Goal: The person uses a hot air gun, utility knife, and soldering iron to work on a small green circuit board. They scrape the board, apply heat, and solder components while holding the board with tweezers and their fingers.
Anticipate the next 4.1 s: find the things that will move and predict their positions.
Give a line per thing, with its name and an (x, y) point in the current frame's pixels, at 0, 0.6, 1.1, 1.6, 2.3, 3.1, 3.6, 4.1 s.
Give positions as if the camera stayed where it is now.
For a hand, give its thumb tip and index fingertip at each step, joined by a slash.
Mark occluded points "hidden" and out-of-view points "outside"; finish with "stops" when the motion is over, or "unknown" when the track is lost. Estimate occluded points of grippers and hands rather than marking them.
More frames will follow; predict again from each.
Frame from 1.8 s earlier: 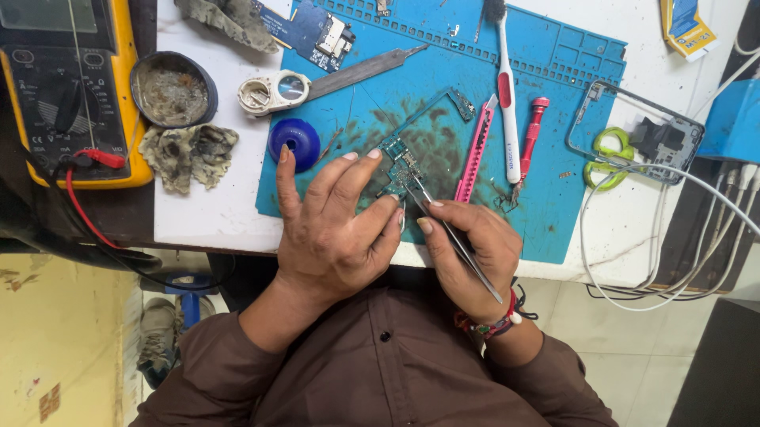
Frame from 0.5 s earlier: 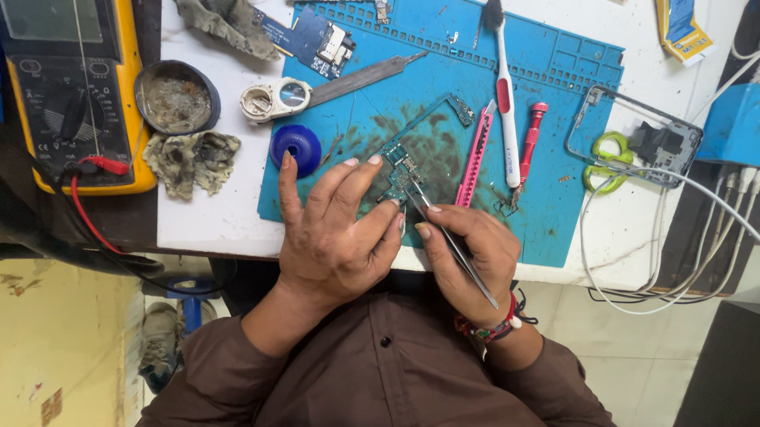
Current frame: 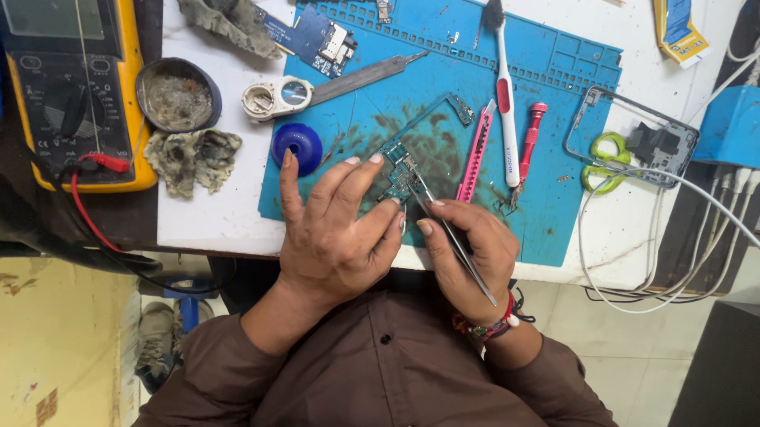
metal tweezers: (452, 241) (456, 235) (457, 233) (459, 232) (462, 235) (463, 254) (491, 243) (480, 238)
left hand: (400, 216)/(391, 203) (400, 217)/(390, 205) (400, 216)/(391, 203) (399, 214)/(391, 202) (400, 216)/(391, 204) (403, 226)/(397, 217) (422, 256)/(376, 242) (410, 222)/(389, 204)
right hand: (425, 223)/(438, 208) (427, 207)/(435, 197) (429, 205)/(438, 196) (431, 203)/(437, 197) (431, 206)/(440, 201) (431, 233)/(443, 223) (462, 229)/(468, 217) (448, 213)/(456, 203)

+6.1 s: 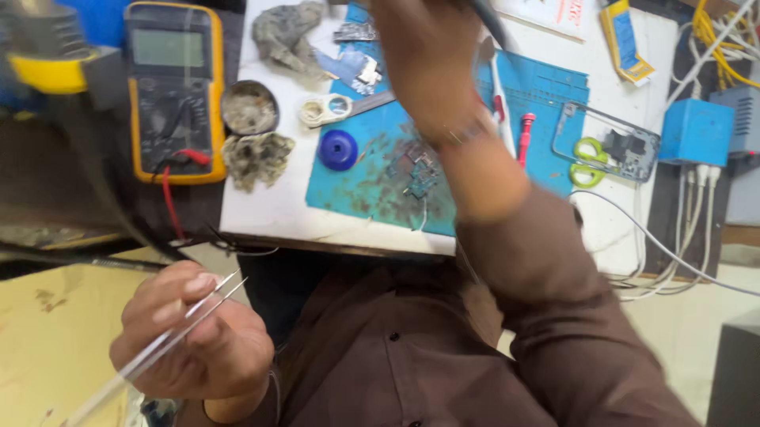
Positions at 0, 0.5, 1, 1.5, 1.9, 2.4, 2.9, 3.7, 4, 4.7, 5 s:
metal tweezers: (154, 350) (344, 173) (381, 182) (390, 183) stops
dark-handled soldering iron: (484, 14) (511, 224) (526, 180) (502, 242) stops
pink utility knife: (478, 155) (478, 155) (499, 139) (500, 146) stops
left hand: (207, 318)/(167, 304) (403, 181)/(392, 166) (422, 181)/(407, 171) (425, 181)/(411, 175) stops
right hand: outside (490, 198)/(492, 189) (497, 166)/(520, 144) (475, 222)/(483, 212) (467, 224)/(480, 217) stops

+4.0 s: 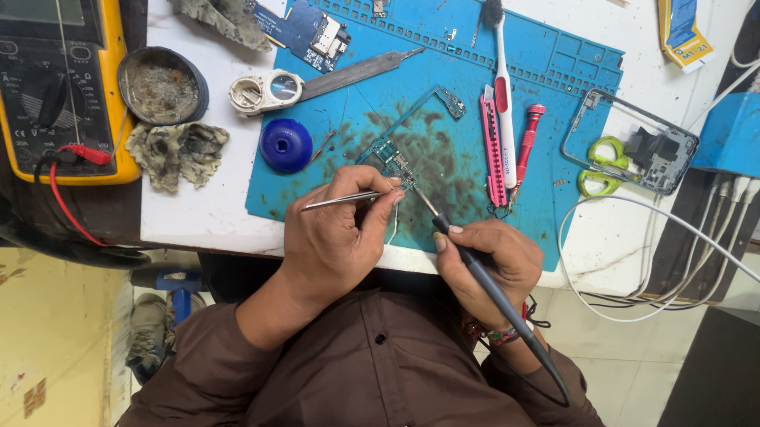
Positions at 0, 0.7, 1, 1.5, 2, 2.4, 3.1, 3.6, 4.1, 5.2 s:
dark-handled soldering iron: (480, 270) (480, 270) (481, 269) (492, 269) (529, 263) (491, 275) stops
right hand: (442, 237)/(457, 232) (444, 235)/(456, 230) (445, 235)/(457, 229) (459, 228)/(473, 219) (473, 215)/(479, 212) (445, 225)/(460, 224) stops

